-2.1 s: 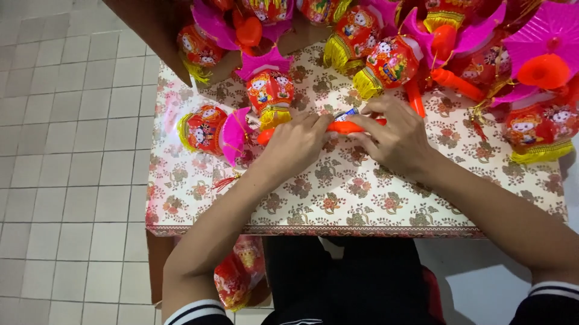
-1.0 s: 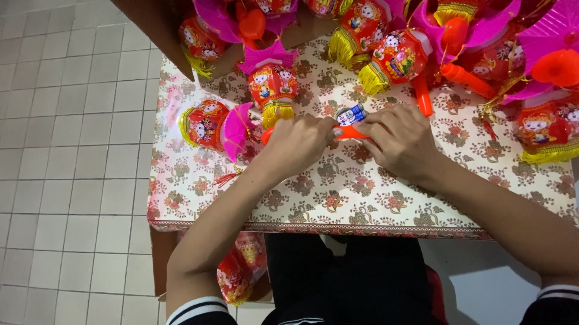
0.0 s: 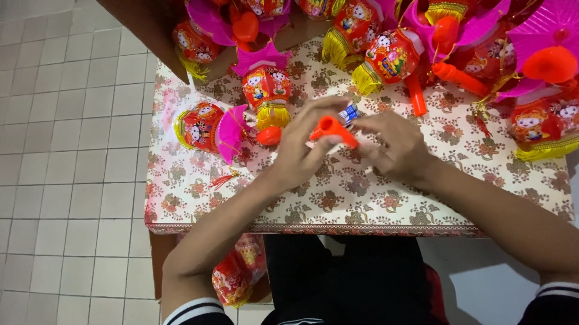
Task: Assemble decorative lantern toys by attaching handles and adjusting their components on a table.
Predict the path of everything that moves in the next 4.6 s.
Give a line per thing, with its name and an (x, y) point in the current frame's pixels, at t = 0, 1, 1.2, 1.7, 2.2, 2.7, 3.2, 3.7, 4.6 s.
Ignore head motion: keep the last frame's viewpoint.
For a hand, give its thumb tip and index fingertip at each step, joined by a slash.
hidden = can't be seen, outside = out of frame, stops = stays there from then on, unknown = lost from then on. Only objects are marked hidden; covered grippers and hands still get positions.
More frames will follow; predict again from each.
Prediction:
blue and white battery: (350, 117) (367, 116) (364, 123) (389, 123) (368, 132) (362, 128) (363, 128) (362, 133) (362, 154)
left hand: (341, 132)/(349, 117) (348, 135)/(339, 117) (346, 139)/(350, 121) (354, 143)/(358, 123) (351, 142)/(357, 122) (347, 139)/(350, 119) stops
right hand: (357, 145)/(356, 123) (368, 124)/(382, 123) (366, 131)/(377, 124) (382, 131)/(391, 114) (367, 137)/(369, 128) (367, 130)/(364, 124) (369, 131)/(366, 123) (365, 136)/(365, 128) (365, 176)/(368, 175)

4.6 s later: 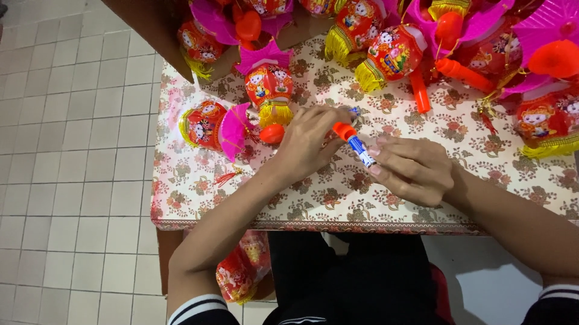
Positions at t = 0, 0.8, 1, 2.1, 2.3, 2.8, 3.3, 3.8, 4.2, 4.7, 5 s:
red plastic handle tube: (340, 129) (343, 133) (348, 137) (329, 124) (330, 123) (334, 127) (342, 129) (362, 164) (362, 137) (392, 119) (371, 128)
blue and white battery: (354, 111) (354, 111) (354, 111) (357, 109) (359, 110) (372, 140) (364, 129) (367, 129) (370, 130) (404, 95) (349, 122)
left hand: (347, 139)/(349, 123) (346, 140)/(355, 121) (352, 142)/(358, 126) (337, 124)/(342, 111) (335, 127)/(341, 111) (337, 131)/(346, 118) (349, 140)/(351, 122) (369, 171)/(371, 156) (365, 150)/(366, 130) (320, 148)/(316, 119) (325, 135)/(327, 118)
right hand: (367, 174)/(370, 173) (368, 158)/(369, 156) (366, 157)/(365, 154) (363, 116)/(365, 106) (374, 119)/(379, 115) (383, 152)/(391, 150) (366, 137)/(366, 131) (370, 157)/(354, 142) (364, 145)/(356, 118) (407, 107)/(390, 94) (355, 132)/(353, 119)

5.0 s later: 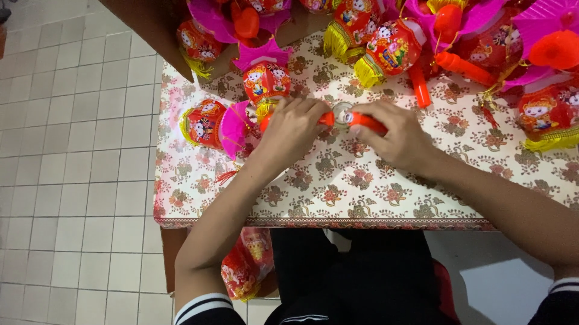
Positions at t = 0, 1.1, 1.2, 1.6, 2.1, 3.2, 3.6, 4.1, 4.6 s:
red plastic handle tube: (371, 124) (372, 136) (372, 136) (364, 120) (365, 117) (375, 101) (375, 103) (366, 108) (368, 117)
red handle cap: (326, 119) (344, 135) (344, 136) (336, 121) (336, 121) (330, 106) (330, 108) (333, 112) (338, 115)
left hand: (325, 131)/(327, 115) (347, 143)/(351, 127) (349, 143)/(351, 128) (340, 128)/(343, 114) (341, 126)/(343, 113) (329, 113)/(332, 97) (331, 113)/(334, 98) (337, 119)/(336, 101) (341, 123)/(341, 105)
right hand: (354, 128)/(352, 114) (359, 135)/(371, 121) (357, 136)/(369, 125) (362, 133)/(360, 117) (379, 109)/(369, 106) (377, 102)/(381, 95) (372, 108)/(376, 85) (367, 110)/(368, 101) (365, 120)/(364, 118)

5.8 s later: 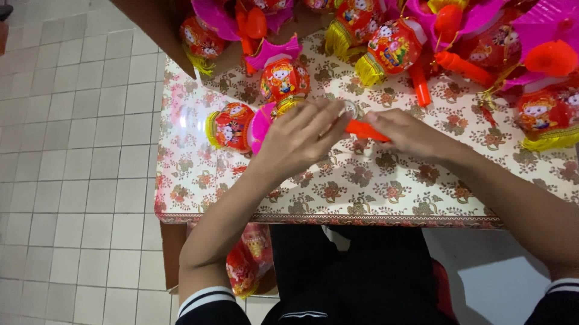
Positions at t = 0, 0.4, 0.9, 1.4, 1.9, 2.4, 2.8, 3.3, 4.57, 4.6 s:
red plastic handle tube: (374, 134) (387, 105) (408, 105) (418, 98) (410, 91) (416, 91) (412, 92) (390, 106) (369, 115) (369, 115)
red handle cap: (351, 126) (368, 84) (396, 67) (416, 52) (408, 62) (418, 62) (413, 62) (367, 90) (341, 114) (341, 114)
red toy lantern with pink roof and yellow fringe: (239, 127) (281, 146) (315, 141) (304, 118) (306, 113) (315, 115) (310, 115) (256, 121) (235, 128) (235, 128)
left hand: (343, 130)/(347, 117) (303, 106)/(290, 83) (329, 153)/(316, 84) (292, 96)/(293, 49) (280, 89)/(289, 45) (297, 97)/(290, 47) (293, 102)/(285, 46) (251, 111)/(242, 36) (297, 93)/(305, 88) (314, 101)/(319, 91)
right hand: (364, 111)/(361, 148) (387, 105)/(377, 115) (422, 86)/(385, 105) (431, 84)/(400, 74) (417, 94)/(392, 94) (426, 83)/(403, 103) (417, 87)/(398, 97) (372, 114)/(377, 94) (365, 117)/(366, 109) (366, 115)/(366, 110)

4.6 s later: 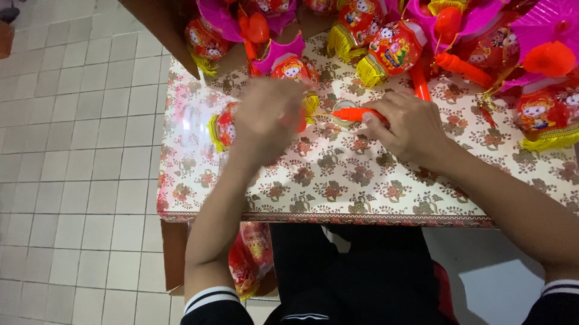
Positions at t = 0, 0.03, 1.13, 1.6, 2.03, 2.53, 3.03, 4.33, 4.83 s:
left hand: (301, 92)/(308, 87) (317, 101)/(322, 90) (351, 125)/(346, 109) (349, 126)/(344, 109) (350, 130)/(344, 116) (352, 131)/(346, 114) (351, 131)/(342, 114) (352, 130)/(348, 113) (347, 122)/(337, 120)
right hand: (368, 117)/(369, 110) (368, 116)/(368, 110) (358, 130)/(362, 98) (364, 127)/(365, 111) (359, 131)/(361, 114) (360, 133)/(361, 114) (363, 128)/(360, 112) (357, 129)/(357, 111) (358, 125)/(359, 111)

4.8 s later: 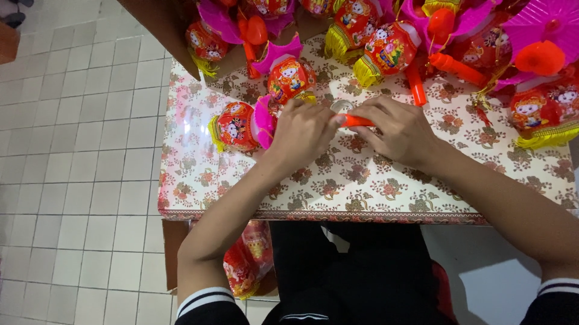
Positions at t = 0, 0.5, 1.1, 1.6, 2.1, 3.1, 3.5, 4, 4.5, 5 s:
red plastic handle tube: (365, 121) (364, 107) (367, 104) (369, 105) (379, 85) (362, 113) (357, 120) (367, 126) (365, 113) (373, 95)
red handle cap: (334, 116) (327, 111) (325, 110) (325, 110) (327, 109) (336, 112) (338, 120) (346, 126) (336, 114) (328, 102)
blue and white battery: (343, 120) (339, 106) (337, 107) (334, 110) (335, 106) (341, 100) stops
red toy lantern with pink roof and yellow fringe: (241, 125) (241, 125) (241, 125) (241, 125) (241, 125) (241, 125) (241, 125) (241, 125) (238, 121) (235, 115)
left hand: (343, 123)/(334, 122) (337, 114)/(328, 107) (338, 114)/(328, 103) (338, 112)/(329, 102) (338, 114)/(329, 102) (342, 123)/(340, 103) (346, 128)/(345, 113) (348, 132)/(350, 117) (345, 121)/(344, 105) (335, 108)/(333, 92)
right hand: (354, 127)/(355, 113) (354, 117)/(350, 105) (369, 108)/(357, 102) (360, 111)/(353, 104) (352, 112)/(349, 112) (358, 120)/(360, 110) (361, 127)/(357, 123) (359, 126)/(361, 114) (373, 106)/(375, 117) (386, 90)/(385, 90)

